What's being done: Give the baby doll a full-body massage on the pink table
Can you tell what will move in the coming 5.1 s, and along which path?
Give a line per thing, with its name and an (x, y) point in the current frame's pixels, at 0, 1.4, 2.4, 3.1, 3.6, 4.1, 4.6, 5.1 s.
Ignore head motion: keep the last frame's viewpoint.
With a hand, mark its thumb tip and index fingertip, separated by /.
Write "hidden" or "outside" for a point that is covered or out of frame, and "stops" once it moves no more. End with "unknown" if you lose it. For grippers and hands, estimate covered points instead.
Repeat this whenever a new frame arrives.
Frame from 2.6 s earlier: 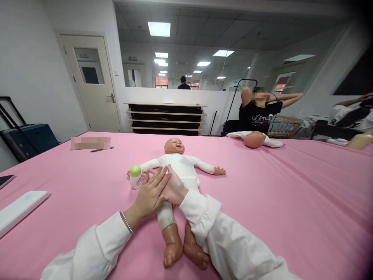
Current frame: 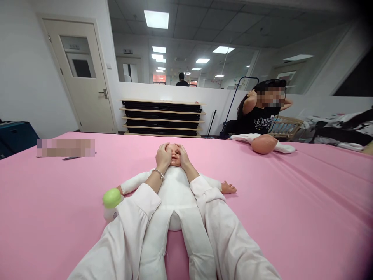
left hand: (168, 148)/(170, 143) (171, 150)/(170, 144) (166, 147)/(169, 144) (166, 148)/(169, 144) (166, 148)/(169, 144) (166, 147)/(164, 141) (176, 161)/(166, 147) (177, 163)/(165, 147)
right hand: (178, 149)/(175, 145) (175, 149)/(175, 145) (179, 147)/(175, 145) (179, 148)/(175, 145) (179, 147)/(175, 145) (178, 147)/(176, 145) (175, 161)/(178, 150) (174, 162)/(179, 150)

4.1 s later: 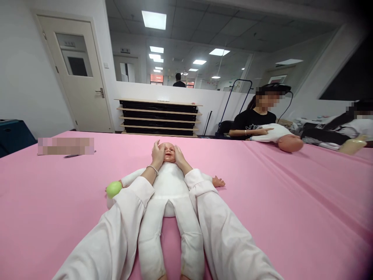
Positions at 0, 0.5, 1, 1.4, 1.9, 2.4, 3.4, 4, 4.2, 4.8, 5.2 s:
left hand: (163, 145)/(160, 140) (172, 158)/(162, 146) (172, 160)/(162, 146) (167, 155)/(162, 146) (167, 156)/(162, 147) (168, 157)/(162, 147) (168, 156)/(162, 147) (167, 154)/(162, 147) (172, 159)/(162, 147) (172, 160)/(162, 148) (167, 156)/(162, 148)
right hand: (173, 145)/(172, 144) (171, 158)/(174, 148) (170, 159)/(174, 148) (173, 154)/(174, 148) (174, 154)/(174, 148) (172, 155)/(174, 148) (173, 155)/(173, 149) (173, 154)/(173, 149) (170, 158)/(174, 149) (170, 158)/(174, 148) (172, 155)/(174, 148)

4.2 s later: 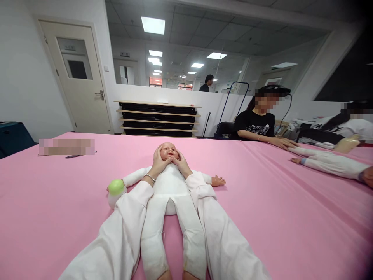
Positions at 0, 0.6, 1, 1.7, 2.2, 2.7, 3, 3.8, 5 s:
left hand: (172, 158)/(163, 147) (172, 158)/(162, 148) (168, 156)/(162, 148) (168, 157)/(162, 148) (171, 160)/(162, 148) (172, 160)/(162, 148) (169, 157)/(162, 148) (167, 156)/(163, 148) (164, 154)/(163, 147)

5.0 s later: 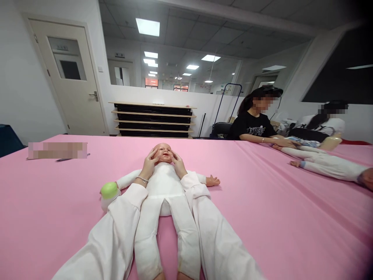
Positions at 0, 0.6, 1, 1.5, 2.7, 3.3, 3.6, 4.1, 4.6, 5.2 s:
small bottle with green cap: (110, 197) (110, 196) (110, 195) (130, 198) (102, 200) stops
left hand: (160, 155)/(158, 148) (128, 187)/(131, 170) (120, 190)/(102, 176) (125, 200)/(140, 188) (144, 230)/(150, 210) (140, 224)/(148, 205) (156, 190)/(164, 182) (156, 183)/(160, 174) (161, 190)/(168, 180) (160, 186)/(164, 176)
right hand: (170, 154)/(169, 150) (147, 174)/(144, 167) (141, 188)/(133, 188) (154, 179)/(130, 189) (143, 179)/(112, 202) (144, 195)/(128, 182) (165, 189)/(153, 181) (174, 183)/(166, 177) (173, 187)/(167, 176) (172, 186)/(166, 177)

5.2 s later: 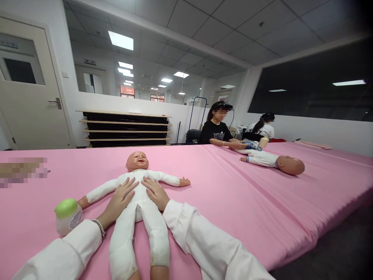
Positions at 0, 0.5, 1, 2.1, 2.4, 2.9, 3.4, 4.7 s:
left hand: (134, 192)/(139, 182) (134, 193)/(139, 182) (134, 195)/(140, 185) (135, 193)/(140, 186) (134, 190)/(138, 180) (135, 197)/(140, 189) (132, 190)/(133, 181) (137, 191)/(141, 179)
right hand: (146, 189)/(141, 182) (144, 191)/(138, 184) (144, 193)/(137, 188) (142, 193)/(137, 186) (144, 189)/(139, 180) (142, 193)/(137, 189) (147, 187)/(148, 178) (143, 190)/(137, 182)

